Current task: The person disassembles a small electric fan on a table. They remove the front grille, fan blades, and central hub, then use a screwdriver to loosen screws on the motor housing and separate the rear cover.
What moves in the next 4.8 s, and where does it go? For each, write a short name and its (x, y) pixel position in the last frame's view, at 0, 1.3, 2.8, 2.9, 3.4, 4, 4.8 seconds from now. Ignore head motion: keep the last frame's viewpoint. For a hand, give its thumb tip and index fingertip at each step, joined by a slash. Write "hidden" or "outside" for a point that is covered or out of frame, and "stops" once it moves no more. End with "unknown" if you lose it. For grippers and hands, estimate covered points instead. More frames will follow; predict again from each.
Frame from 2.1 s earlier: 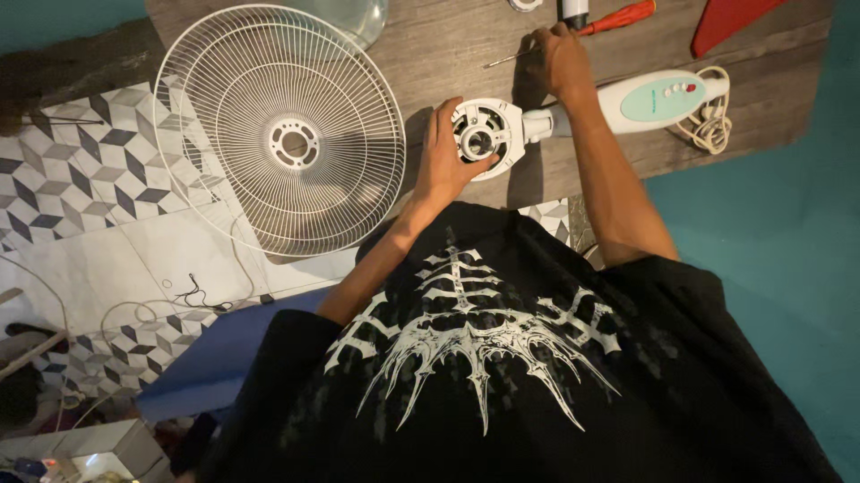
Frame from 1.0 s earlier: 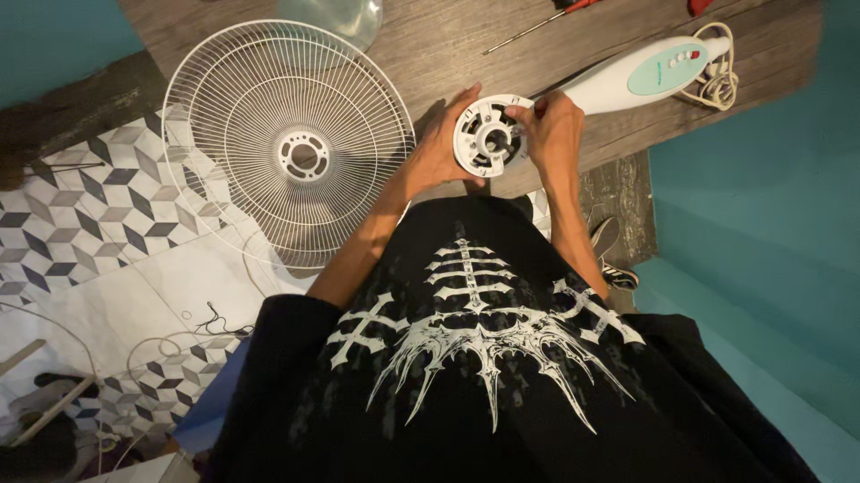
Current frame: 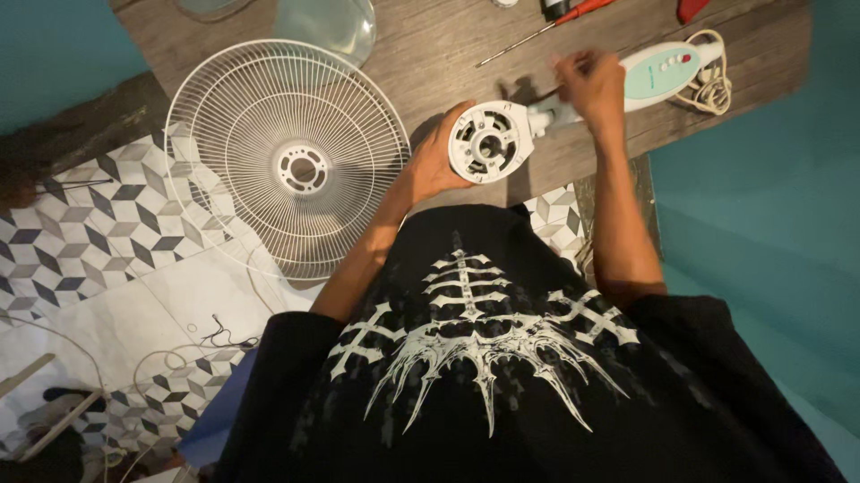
red screwdriver with yellow cap: (564, 19) (647, 81) (561, 117) (558, 116) (539, 116) (542, 121) (554, 104)
right hand: (558, 60)/(567, 75) (683, 73)/(786, 56) (566, 113)/(631, 72) (565, 113)/(625, 70) (547, 105)/(596, 68) (548, 116)/(582, 66) (594, 89)/(617, 49)

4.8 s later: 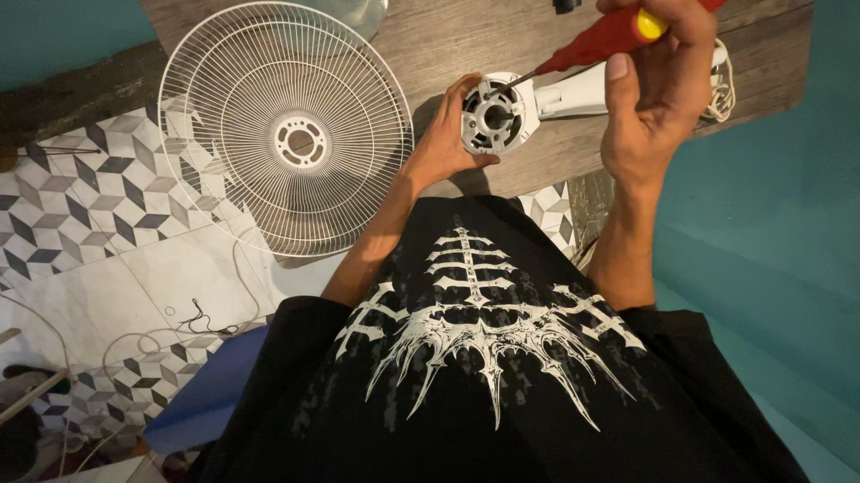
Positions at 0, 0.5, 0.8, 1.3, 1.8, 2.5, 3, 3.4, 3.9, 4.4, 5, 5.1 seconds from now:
red screwdriver with yellow cap: (578, 54) (576, 59) (572, 57) (568, 61) (568, 55) (558, 49) (564, 46) (562, 48) (568, 49) (571, 54) stops
right hand: (610, 56)/(637, 10) (603, 57)/outside (574, 56)/outside (567, 66)/(616, 14) (565, 57)/(610, 9) (569, 54)/outside (586, 48)/outside (586, 60)/outside (588, 58)/outside (565, 65)/(609, 15) (589, 60)/outside (578, 59)/outside

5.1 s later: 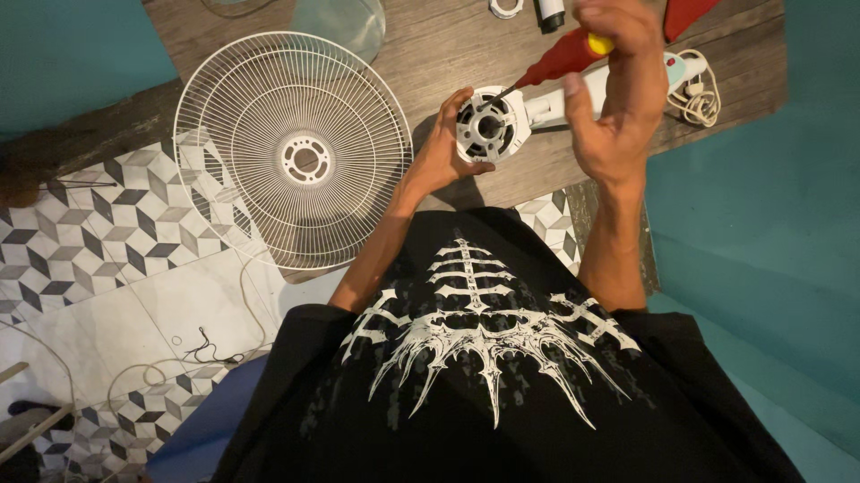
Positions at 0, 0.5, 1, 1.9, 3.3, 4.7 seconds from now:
red screwdriver with yellow cap: (552, 67) (553, 63) (559, 63) (565, 56) (568, 61) (556, 96)
right hand: (557, 72)/(590, 16) (548, 65)/(590, 15) (568, 66)/(605, 17) (569, 60)/(627, 7) (594, 62)/(626, 12) (570, 100)/(607, 56)

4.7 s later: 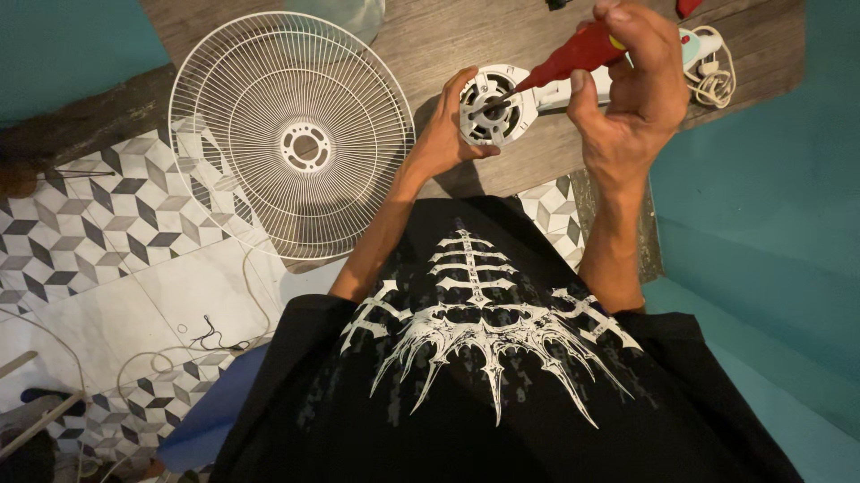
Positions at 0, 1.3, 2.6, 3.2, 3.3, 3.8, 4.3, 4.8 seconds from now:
red screwdriver with yellow cap: (556, 68) (531, 93) (528, 91) (525, 84) (524, 84) (532, 89) (524, 99) (523, 100)
right hand: (571, 73)/(609, 21) (546, 112)/(563, 60) (508, 103)/(537, 68) (524, 100)/(547, 48) (537, 104)/(547, 60) (537, 112)/(573, 60) (530, 115)/(546, 82) (530, 119)/(546, 81)

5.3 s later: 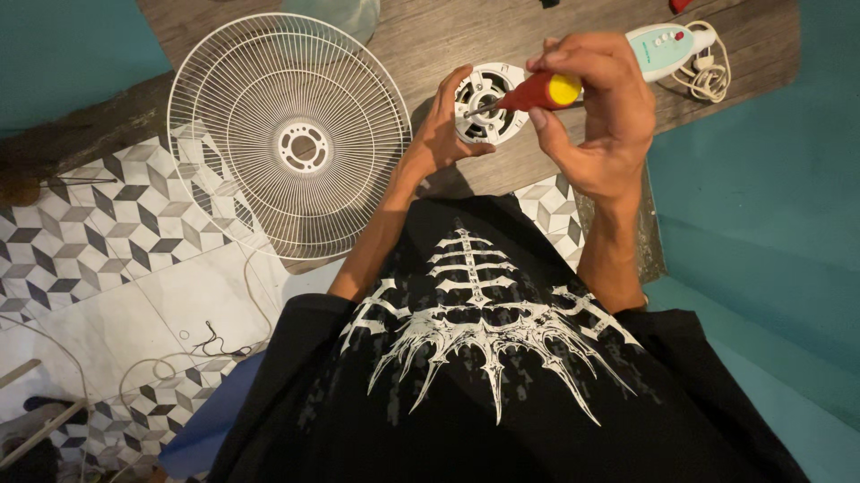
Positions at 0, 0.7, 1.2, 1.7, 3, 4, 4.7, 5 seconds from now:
red screwdriver with yellow cap: (527, 97) (531, 98) (521, 100) (516, 102) (521, 90) (521, 92) (541, 84) (564, 82)
right hand: (529, 109)/(553, 64) (514, 112)/(547, 58) (508, 124)/(532, 78) (513, 112)/(531, 78) (533, 114)/(542, 79) (525, 101)/(544, 69) (551, 99)/(580, 49) (579, 97)/(624, 46)

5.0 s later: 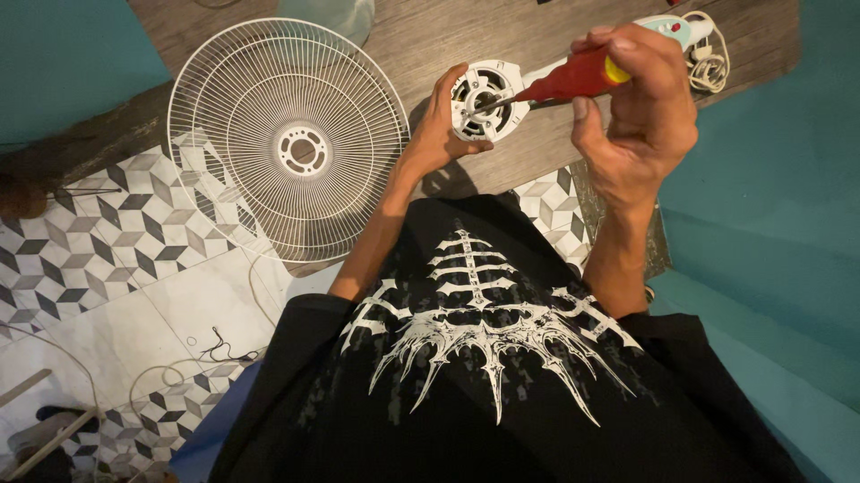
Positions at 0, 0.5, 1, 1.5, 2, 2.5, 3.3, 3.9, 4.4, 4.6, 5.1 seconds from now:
red screwdriver with yellow cap: (556, 85) (549, 75) (541, 82) (577, 98) (572, 95) (566, 106) (559, 106) (560, 100) (557, 103) (554, 107) (562, 105)
left hand: (490, 151)/(463, 67) (489, 154)/(473, 86) stops
right hand: (572, 99)/(614, 48) (561, 87)/(598, 35) (554, 95)/(585, 44) (602, 102)/(649, 61) (588, 101)/(623, 57) (561, 118)/(608, 85) (569, 115)/(618, 55) (571, 106)/(617, 46) (554, 120)/(586, 75) (576, 128)/(587, 93) (580, 133)/(600, 79)

